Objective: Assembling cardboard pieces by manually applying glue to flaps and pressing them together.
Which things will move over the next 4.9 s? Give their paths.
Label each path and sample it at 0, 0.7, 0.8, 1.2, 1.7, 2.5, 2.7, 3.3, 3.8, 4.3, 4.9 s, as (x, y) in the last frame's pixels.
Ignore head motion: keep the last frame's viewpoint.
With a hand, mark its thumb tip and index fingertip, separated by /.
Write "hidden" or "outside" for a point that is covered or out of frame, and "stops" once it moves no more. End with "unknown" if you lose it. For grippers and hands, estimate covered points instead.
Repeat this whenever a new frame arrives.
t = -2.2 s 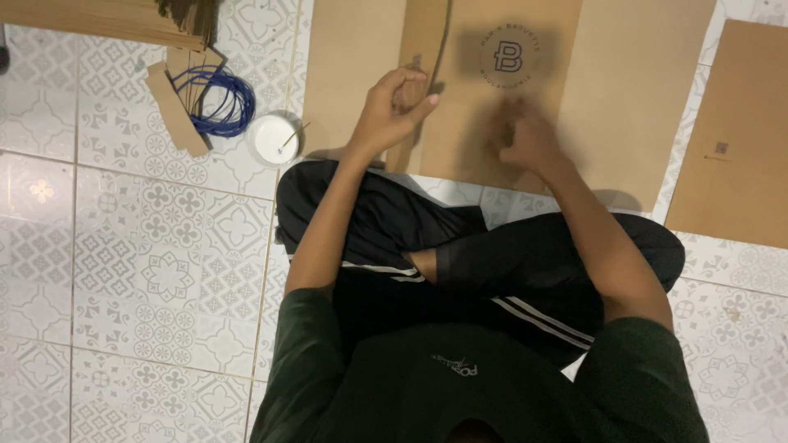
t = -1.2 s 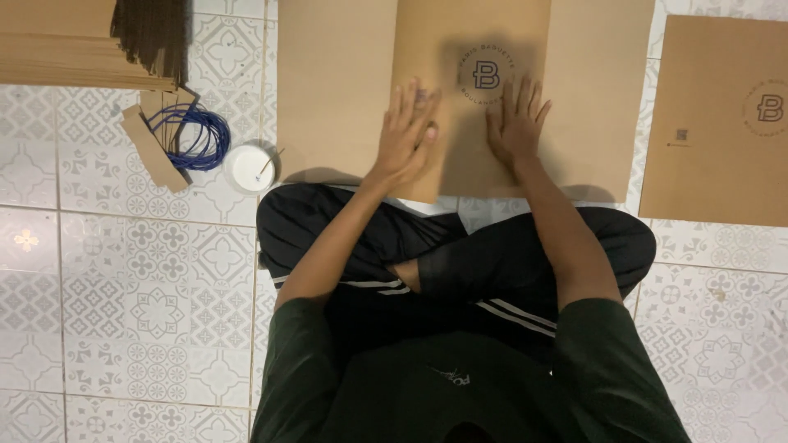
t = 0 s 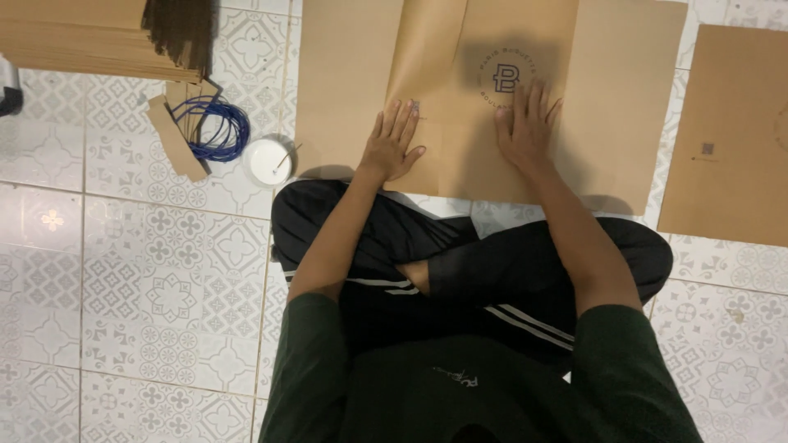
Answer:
brown paper bag sheet with B logo: (483, 94) (472, 93) (470, 94) (466, 92) (462, 90) (468, 84) (468, 80) (469, 77) (462, 76) (454, 78) (433, 87)
left hand: (423, 149)/(413, 110) (388, 127)/(389, 117) (389, 126)/(389, 119) (377, 116)/(384, 119) (378, 125)/(378, 96) (386, 105)/(382, 88) (383, 110)/(382, 73) (383, 112)/(381, 72) (389, 95)/(371, 60) (390, 101)/(388, 82) (387, 101)/(382, 73)
right hand: (499, 113)/(519, 83) (410, 156)/(399, 141) (398, 158)/(390, 140) (384, 193)/(370, 168) (373, 110)/(371, 83) (383, 83)/(377, 55) (381, 79)/(376, 53) (375, 20)/outside outside outside outside

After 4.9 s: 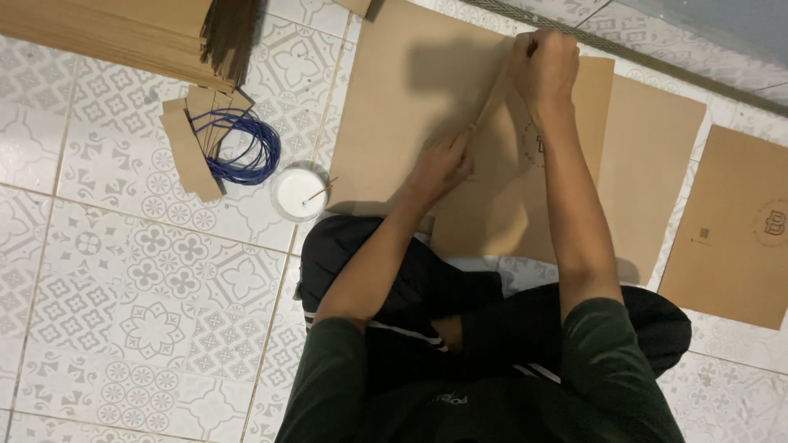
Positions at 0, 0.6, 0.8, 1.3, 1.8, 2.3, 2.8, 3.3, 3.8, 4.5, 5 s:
brown paper bag sheet with B logo: (523, 154) (511, 156) (514, 158) (519, 156) (525, 154) (525, 151) (533, 148) (530, 148) (527, 144) (533, 137) (533, 143)
left hand: (467, 154)/(470, 126) (442, 146)/(434, 114) (435, 148)/(434, 126) (438, 151)/(437, 132) (439, 154)/(438, 139) (434, 164)/(434, 145) (441, 161)/(442, 135) (437, 175)/(433, 171) (444, 169)/(436, 154) (448, 163)/(444, 152) (446, 170)/(447, 156)
right hand: (531, 40)/(530, 57) (455, 47)/(460, 58) (433, 63)/(440, 56) (443, 63)/(436, 50) (441, 48)/(445, 48) (442, 41)/(444, 33) (440, 98)/(450, 50) (456, 47)/(460, 40) (439, 96)/(449, 47) (446, 116)/(458, 74) (451, 44)/(466, 54)

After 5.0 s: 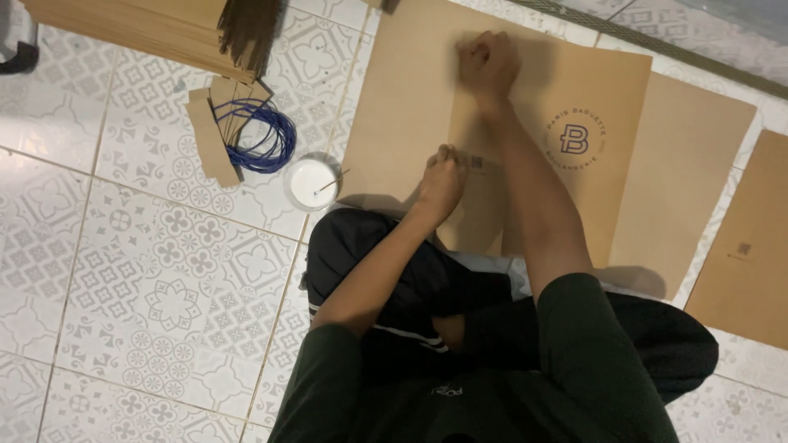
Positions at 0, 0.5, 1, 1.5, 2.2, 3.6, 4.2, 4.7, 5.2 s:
brown paper bag sheet with B logo: (544, 148) (540, 153) (540, 151) (543, 160) (545, 180) (541, 163) (549, 156) stops
left hand: (454, 172)/(455, 157) (450, 165)/(454, 155) (444, 166)/(455, 144) (456, 164)/(453, 121) (451, 152)/(460, 125) (460, 153)/(452, 121) (459, 168)/(457, 131) (461, 162)/(458, 127) (477, 205)/(469, 173)
right hand: (463, 44)/(477, 55) (462, 28)/(479, 53) (455, 59)/(457, 44) (455, 85)/(459, 55) (458, 162)/(458, 136) (441, 255)/(431, 229) (448, 237)/(433, 214) (455, 264)/(428, 241) (500, 202)/(521, 182)

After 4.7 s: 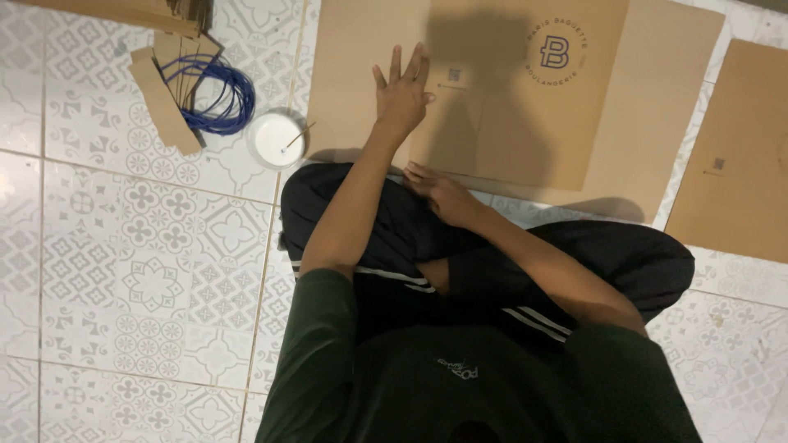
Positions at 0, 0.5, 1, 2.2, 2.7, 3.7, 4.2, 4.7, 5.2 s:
brown paper bag sheet with B logo: (520, 66) (513, 66) (512, 69) (503, 74) (505, 69) (468, 38) (469, 38) (476, 43) (487, 56)
left hand: (430, 94)/(423, 55) (450, 137)/(438, 103) (438, 100)/(415, 76) (481, 180)/(479, 177) (436, 132)/(445, 75) (410, 158)/(421, 138) (404, 173)/(395, 165) (396, 147)/(368, 147) (386, 171)/(377, 157)
right hand: (433, 199)/(401, 178) (472, 128)/(492, 104) (583, 114)/(604, 113) (476, 143)/(495, 99) (500, 174)/(523, 109) (502, 168)/(488, 151) (510, 182)/(501, 169) (541, 160)/(550, 153) (563, 202)/(559, 168)

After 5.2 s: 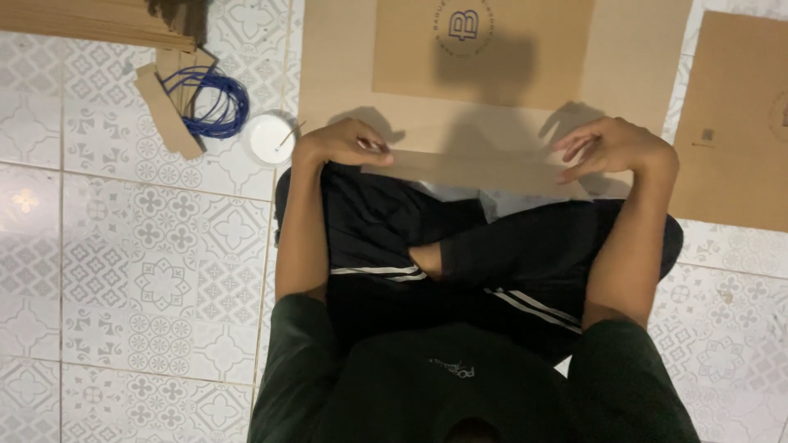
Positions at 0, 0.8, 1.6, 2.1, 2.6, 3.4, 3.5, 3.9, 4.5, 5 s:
brown paper bag sheet with B logo: (480, 55) (511, 63) stops
thin glue applicator stick: (289, 135) (280, 138) (224, 123) (216, 115) (220, 111) (382, 49) (415, 48) (443, 44) (447, 57) (437, 84)
left hand: (389, 163)/(381, 154) (294, 165)/(228, 135) (295, 162)/(237, 137) (297, 162)/(236, 137) (263, 159)/(234, 140) (317, 83)/(324, 70) (352, 53)/(352, 40) (391, 84)/(396, 43) (429, 132)/(423, 77) (414, 117)/(423, 83)
right hand: (562, 183)/(556, 153) (308, 141)/(315, 130) (250, 112)/(258, 106) (249, 108)/(245, 102) (253, 99)/(252, 90) (423, 28)/(426, 27) (456, 28)/(458, 28) (468, 44)/(473, 45) (468, 56)/(474, 52) (455, 84)/(461, 83)

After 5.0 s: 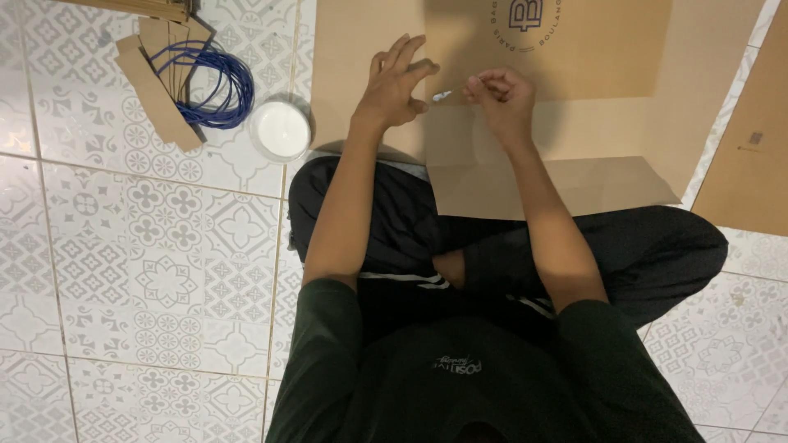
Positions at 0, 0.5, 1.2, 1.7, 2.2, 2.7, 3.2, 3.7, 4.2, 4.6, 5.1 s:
thin glue applicator stick: (452, 91) (449, 92) (454, 91) (459, 92) (457, 95) (461, 94) (469, 94) (487, 93) (486, 95) (500, 93) (504, 93)
right hand: (471, 83)/(477, 81) (468, 83)/(473, 83) (471, 83)/(476, 81) (477, 85)/(482, 82) (473, 86)/(479, 85) (480, 86)/(484, 84) (487, 87)/(490, 84) (503, 86)/(508, 84) (503, 87)/(508, 84) (520, 82)/(525, 81) (523, 84)/(528, 83)

